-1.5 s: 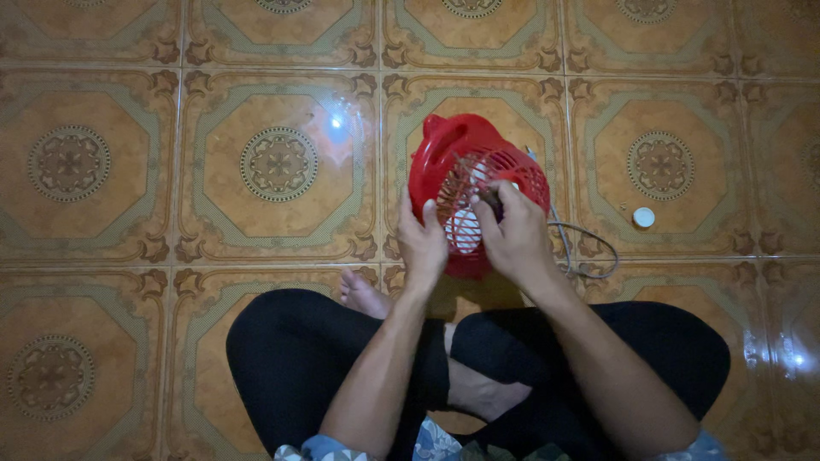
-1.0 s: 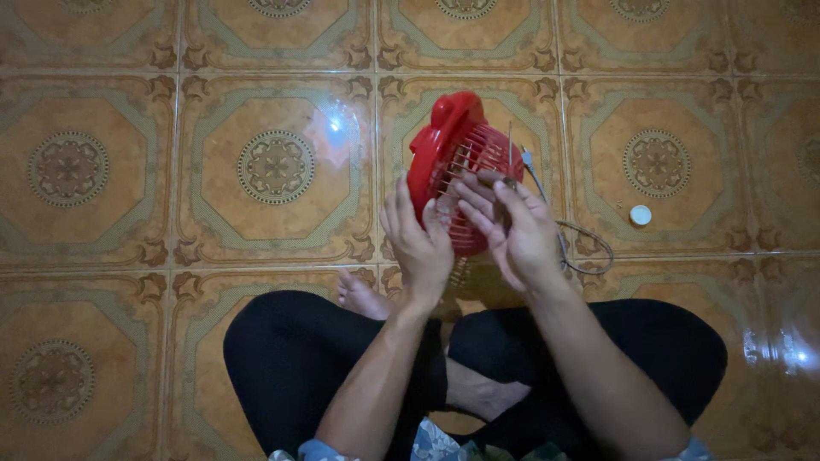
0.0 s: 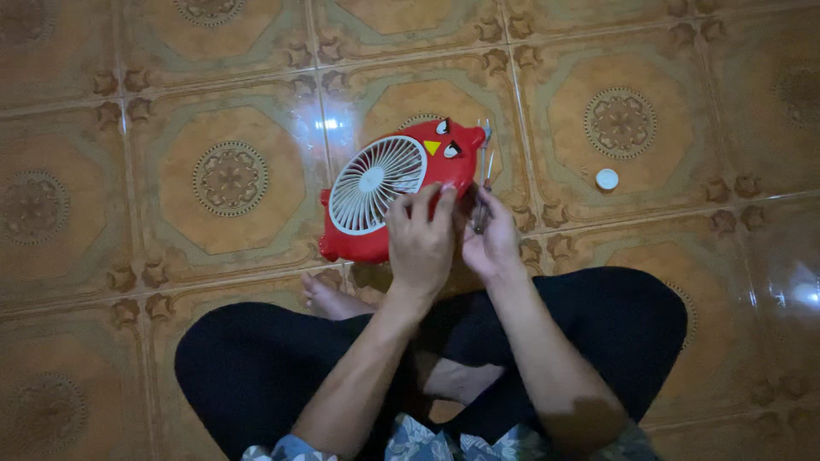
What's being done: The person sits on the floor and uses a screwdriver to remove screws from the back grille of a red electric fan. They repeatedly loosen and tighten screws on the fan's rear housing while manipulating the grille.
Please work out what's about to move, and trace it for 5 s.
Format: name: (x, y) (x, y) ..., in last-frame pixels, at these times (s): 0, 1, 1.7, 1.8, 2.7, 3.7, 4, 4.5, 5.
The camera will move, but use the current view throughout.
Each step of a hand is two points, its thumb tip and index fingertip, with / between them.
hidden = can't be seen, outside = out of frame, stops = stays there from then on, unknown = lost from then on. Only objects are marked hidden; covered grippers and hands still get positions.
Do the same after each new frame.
red electric fan: (400, 190) (419, 191) (460, 161) (460, 161) (460, 161) (460, 161) (460, 161) (411, 160) (428, 148)
screwdriver: (483, 199) (488, 205) (604, 155) (608, 166) (593, 172) (581, 172) (543, 156) (483, 150) (476, 154)
left hand: (450, 215)/(447, 186) (460, 216)/(461, 186) (597, 179)/(593, 160) (596, 180)/(594, 164) (568, 179)/(568, 170) (554, 178)/(545, 163) (528, 148)/(522, 125) (466, 140)/(450, 116) (472, 139)/(463, 122)
right hand: (484, 192)/(469, 184) (486, 202)/(484, 191) (597, 151)/(580, 149) (600, 153)/(586, 155) (583, 177)/(574, 174) (574, 184)/(565, 181) (533, 165)/(537, 175) (471, 158)/(459, 157) (466, 154)/(450, 156)

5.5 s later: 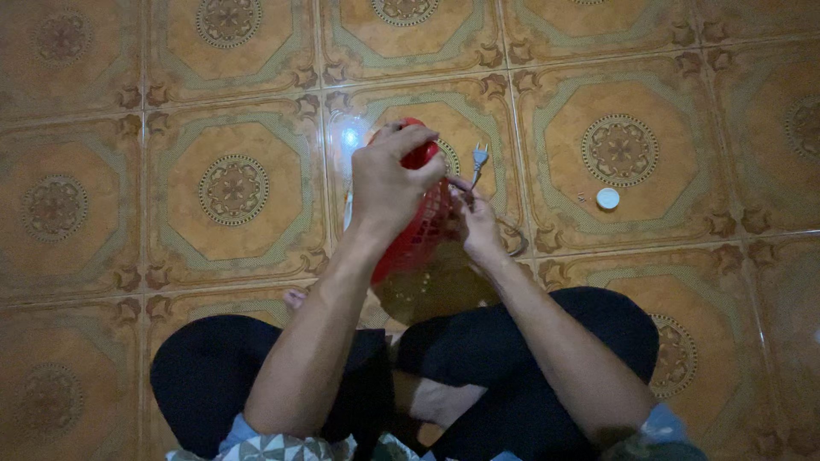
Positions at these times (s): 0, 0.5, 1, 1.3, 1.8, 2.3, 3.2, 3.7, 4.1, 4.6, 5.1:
red electric fan: (404, 211) (391, 203) (326, 204) (327, 221) (379, 227) (392, 234) (379, 243) (378, 242) (383, 242) stops
screwdriver: (471, 190) (457, 185) (408, 195) (398, 192) (393, 205) (383, 209) (366, 205) (367, 205) (362, 207) (370, 205) (362, 207)
left hand: (435, 156)/(433, 134) (381, 175)/(376, 154) (322, 175)/(306, 154) (317, 179)/(326, 165) (330, 188)/(352, 179) (349, 196)/(370, 184) (355, 199)/(379, 186) (385, 213)/(378, 185) stops
right hand: (454, 195)/(447, 184) (453, 195)/(455, 178) (404, 218)/(415, 172) (407, 212)/(407, 183) (391, 218)/(392, 198) (382, 219)/(384, 201) (372, 203)/(384, 198) (375, 216)/(380, 207) (362, 228)/(367, 206) (392, 221)/(381, 208) (360, 209)/(388, 199)

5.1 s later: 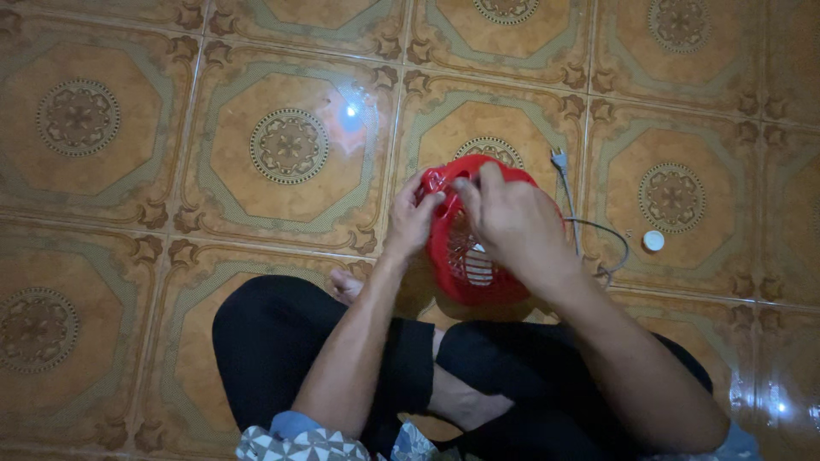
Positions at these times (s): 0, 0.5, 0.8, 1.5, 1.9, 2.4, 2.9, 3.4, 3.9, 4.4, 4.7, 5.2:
right hand: (457, 190)/(484, 187) (469, 198)/(472, 189) (486, 208)/(469, 189) (462, 194)/(478, 188) (473, 209)/(456, 193) (480, 208)/(473, 188) (467, 197)/(475, 185) (466, 196)/(473, 179) (468, 202)/(464, 161) (464, 196)/(474, 163) (470, 212)/(457, 181) (458, 198)/(458, 179)

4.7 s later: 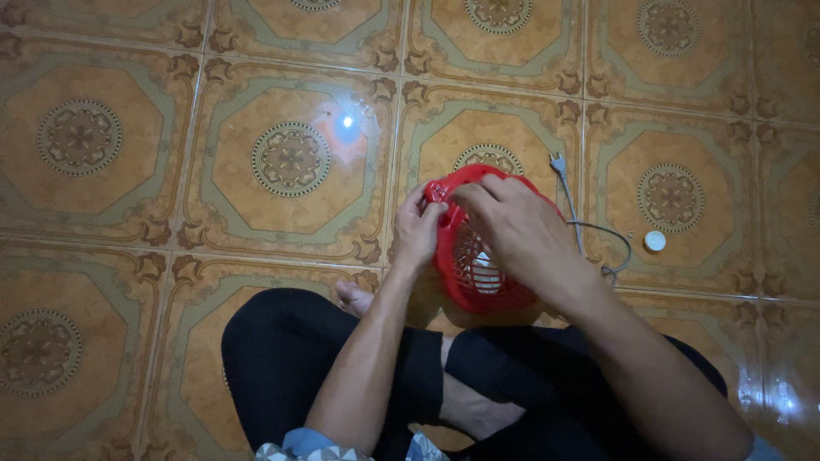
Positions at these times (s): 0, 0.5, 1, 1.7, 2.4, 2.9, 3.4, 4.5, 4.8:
red electric fan: (492, 237) (497, 237) (497, 240) (489, 242) (472, 246) (488, 228) stops
small metal screw: hidden hidden hidden hidden hidden (597, 208) (670, 228) (656, 234) (653, 235)
left hand: (442, 204)/(441, 182) (443, 199)/(441, 180) (428, 202)/(438, 180) (433, 202)/(431, 191) (448, 197)/(436, 173) (618, 210)/(619, 199) (688, 227)/(682, 221) (695, 239)/(691, 223) (698, 214)/(697, 188)
right hand: (470, 223)/(456, 193) (457, 209)/(456, 190) (443, 193)/(451, 190) (457, 191)/(461, 184) (511, 204)/(508, 199) (612, 207)/(609, 204) (694, 232)/(687, 221) (679, 247)/(674, 230) (638, 237)/(641, 208)

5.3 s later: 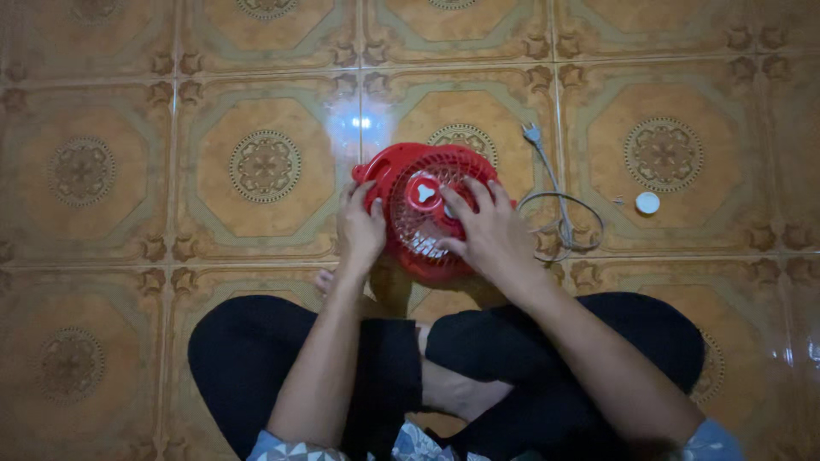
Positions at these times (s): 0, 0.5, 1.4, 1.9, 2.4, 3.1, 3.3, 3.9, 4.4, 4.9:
red electric fan: (433, 209) (431, 186) (445, 177) (445, 177) (450, 175) (446, 213) (445, 216) (440, 193) (437, 168) (446, 164)
screwdriver: hidden (390, 242) (385, 238) (446, 202) (481, 167) (476, 182) (476, 185) (460, 185) (437, 188) (443, 186)
left hand: (377, 199)/(370, 179) (383, 242)/(380, 232) (381, 241)/(382, 229) (398, 195)/(397, 184) (395, 121)/(373, 104) (378, 181)/(375, 192) (390, 178)/(389, 173) (388, 179)/(382, 163) (391, 185)/(373, 164) (402, 188)/(380, 165)
right hand: (440, 247)/(444, 188) (445, 217)/(449, 169) (400, 249)/(404, 231) (443, 201)/(441, 194) (491, 165)/(489, 159) (473, 175)/(471, 168) (467, 180)/(465, 173) (454, 186)/(454, 175) (437, 190)/(439, 180) (442, 186)/(445, 177)

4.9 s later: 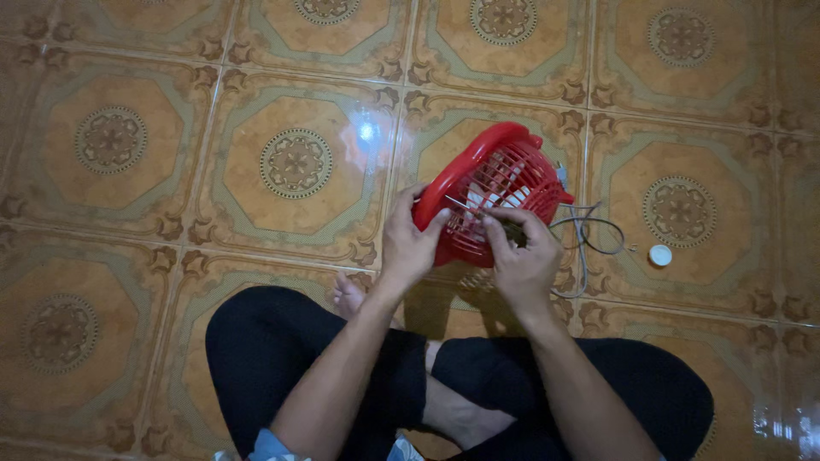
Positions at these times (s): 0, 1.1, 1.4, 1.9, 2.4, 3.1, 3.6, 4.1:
red electric fan: (491, 195) (507, 190) (509, 189) (509, 187) (512, 186) (503, 187) stops
left hand: (444, 212)/(425, 186) (463, 214)/(449, 176) (468, 210)/(455, 178) (468, 210)/(452, 179) (465, 209)/(457, 176) (454, 222)/(463, 191) (461, 208)/(447, 181) (461, 216)/(438, 182)
right hand: (490, 219)/(495, 210) (500, 235)/(497, 211) (496, 232)/(496, 212) (502, 217)/(506, 211) (492, 234)/(496, 216) (503, 227)/(510, 232) (514, 217)/(525, 219) (504, 230)/(518, 224)

